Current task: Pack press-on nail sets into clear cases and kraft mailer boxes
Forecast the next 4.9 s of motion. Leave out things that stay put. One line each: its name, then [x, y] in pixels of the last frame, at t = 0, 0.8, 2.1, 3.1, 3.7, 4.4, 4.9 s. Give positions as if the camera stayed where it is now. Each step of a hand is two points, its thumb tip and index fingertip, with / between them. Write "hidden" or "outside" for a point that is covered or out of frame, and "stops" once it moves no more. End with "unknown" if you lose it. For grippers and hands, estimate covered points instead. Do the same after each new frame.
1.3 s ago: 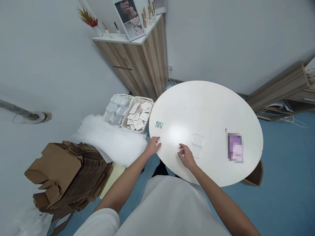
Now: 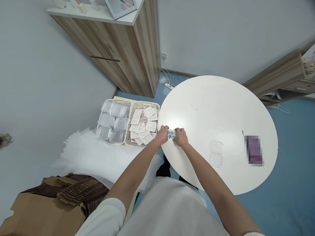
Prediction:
card of teal press-on nails: [171, 135] [172, 134] [196, 153] [219, 161] [217, 159] [224, 165] [245, 181]
clear hinged plastic case: [216, 156] [216, 156] [216, 156] [216, 156] [216, 156] [222, 159] [241, 172]
left hand: [166, 139]/[169, 130] [166, 138]/[170, 129] [192, 158]/[193, 143] [214, 166]/[214, 154] [212, 163]/[212, 152] [217, 163]/[213, 158] [235, 179]/[228, 171]
right hand: [174, 140]/[175, 131] [175, 140]/[175, 132] [197, 159]/[201, 144] [219, 167]/[218, 154] [218, 164]/[219, 152] [231, 168]/[227, 158] [256, 175]/[244, 166]

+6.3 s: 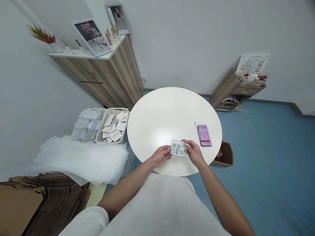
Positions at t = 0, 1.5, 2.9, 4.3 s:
card of teal press-on nails: [178, 149] [174, 145] [140, 140] hidden
clear hinged plastic case: [178, 148] [174, 144] [141, 140] [137, 129]
left hand: [172, 148]/[172, 149] [170, 148]/[168, 154] [138, 144]/[137, 139] [135, 139]/[132, 131]
right hand: [186, 145]/[184, 143] [180, 149]/[180, 146] [145, 146]/[147, 135] [139, 139]/[145, 128]

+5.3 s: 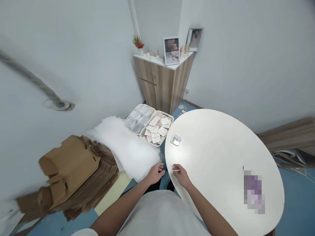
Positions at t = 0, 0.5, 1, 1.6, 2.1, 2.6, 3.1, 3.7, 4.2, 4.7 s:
white foam wrapping sheet: [125, 145] [125, 145] [125, 145] [124, 146] [118, 146] [124, 145] [166, 159] [212, 165] [213, 167] [213, 168]
left hand: [165, 172]/[164, 166] [148, 180]/[147, 173] [140, 166]/[140, 157] [137, 169]/[136, 160] [138, 165]/[136, 155] [145, 160]/[136, 154] [185, 167]/[181, 159] [197, 168]/[201, 161] [199, 175]/[200, 165] [195, 184]/[199, 173]
right hand: [175, 172]/[174, 166] [158, 170]/[156, 165] [142, 159]/[139, 152] [145, 151]/[142, 145] [139, 146]/[139, 146] [162, 151]/[160, 147] [219, 185]/[215, 180] [222, 202]/[219, 192] [219, 203]/[219, 192] [214, 198]/[217, 189]

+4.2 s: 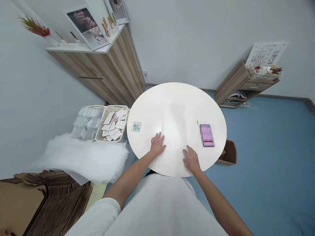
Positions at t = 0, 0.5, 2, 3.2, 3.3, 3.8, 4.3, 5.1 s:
card of teal press-on nails: [137, 127] [137, 127] hidden [176, 151] [176, 151] [174, 156] [174, 156] hidden
clear hinged plastic case: [137, 127] [137, 127] [133, 126] [176, 151] [176, 151] [174, 155] stops
left hand: [165, 147]/[165, 138] [164, 156]/[166, 145] [134, 135]/[135, 130] [168, 156]/[169, 149] [168, 157]/[169, 150] [169, 167]/[169, 160] [164, 160]/[166, 160] [168, 157]/[172, 154]
right hand: [186, 160]/[184, 152] [182, 158]/[183, 150] [140, 134]/[140, 129] [181, 159]/[179, 149] [181, 160]/[179, 151] [179, 162]/[178, 163] [184, 167]/[183, 165] [184, 155]/[185, 159]

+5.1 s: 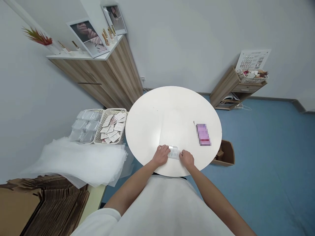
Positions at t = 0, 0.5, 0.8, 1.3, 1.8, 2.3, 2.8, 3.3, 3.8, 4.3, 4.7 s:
clear hinged plastic case: [173, 152] [171, 155] [168, 166] [170, 162] [168, 157] [169, 156] [169, 157] hidden hidden hidden hidden
white foam wrapping sheet: [174, 136] [172, 139] [171, 146] [171, 146] [171, 145] [171, 145] [171, 146] [171, 149] [172, 147] [171, 148] [170, 156]
left hand: [166, 156]/[170, 153] [169, 161]/[172, 155] [168, 169]/[170, 162] [168, 161]/[168, 159] [163, 153]/[162, 152] [163, 157]/[165, 150] [165, 161]/[168, 154] [166, 156]/[167, 155] [159, 149]/[158, 149] [167, 159]/[170, 149] [167, 165]/[169, 158]
right hand: [182, 154]/[182, 158] [173, 165]/[173, 157] [175, 167]/[171, 163] [173, 161]/[173, 158] [175, 154]/[175, 151] [178, 157]/[177, 152] [177, 163]/[173, 157] [177, 157]/[177, 157] [183, 150]/[185, 147] [175, 160]/[173, 151] [176, 165]/[174, 160]

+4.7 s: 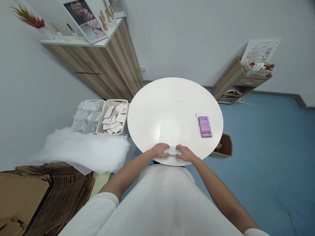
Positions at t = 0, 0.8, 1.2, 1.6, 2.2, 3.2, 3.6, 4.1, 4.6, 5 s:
white foam wrapping sheet: [172, 146] [173, 139] [173, 140] [174, 140] [173, 140] [172, 139] [169, 139] [169, 138] [172, 137] [171, 137]
left hand: [169, 154]/[171, 148] [163, 136]/[161, 131] [172, 152]/[174, 144] [171, 153]/[174, 144] [171, 154]/[174, 145] [173, 158]/[178, 150] [163, 147]/[158, 141] [166, 144]/[164, 145] [171, 148]/[172, 148] [174, 157]/[174, 150]
right hand: [178, 155]/[176, 150] [185, 142]/[186, 136] [182, 151]/[189, 145] [183, 143]/[191, 140] [183, 140]/[184, 139] [181, 145]/[180, 138] [176, 149]/[175, 139] [174, 150]/[173, 141] [173, 148]/[173, 141] [173, 139]/[174, 142]

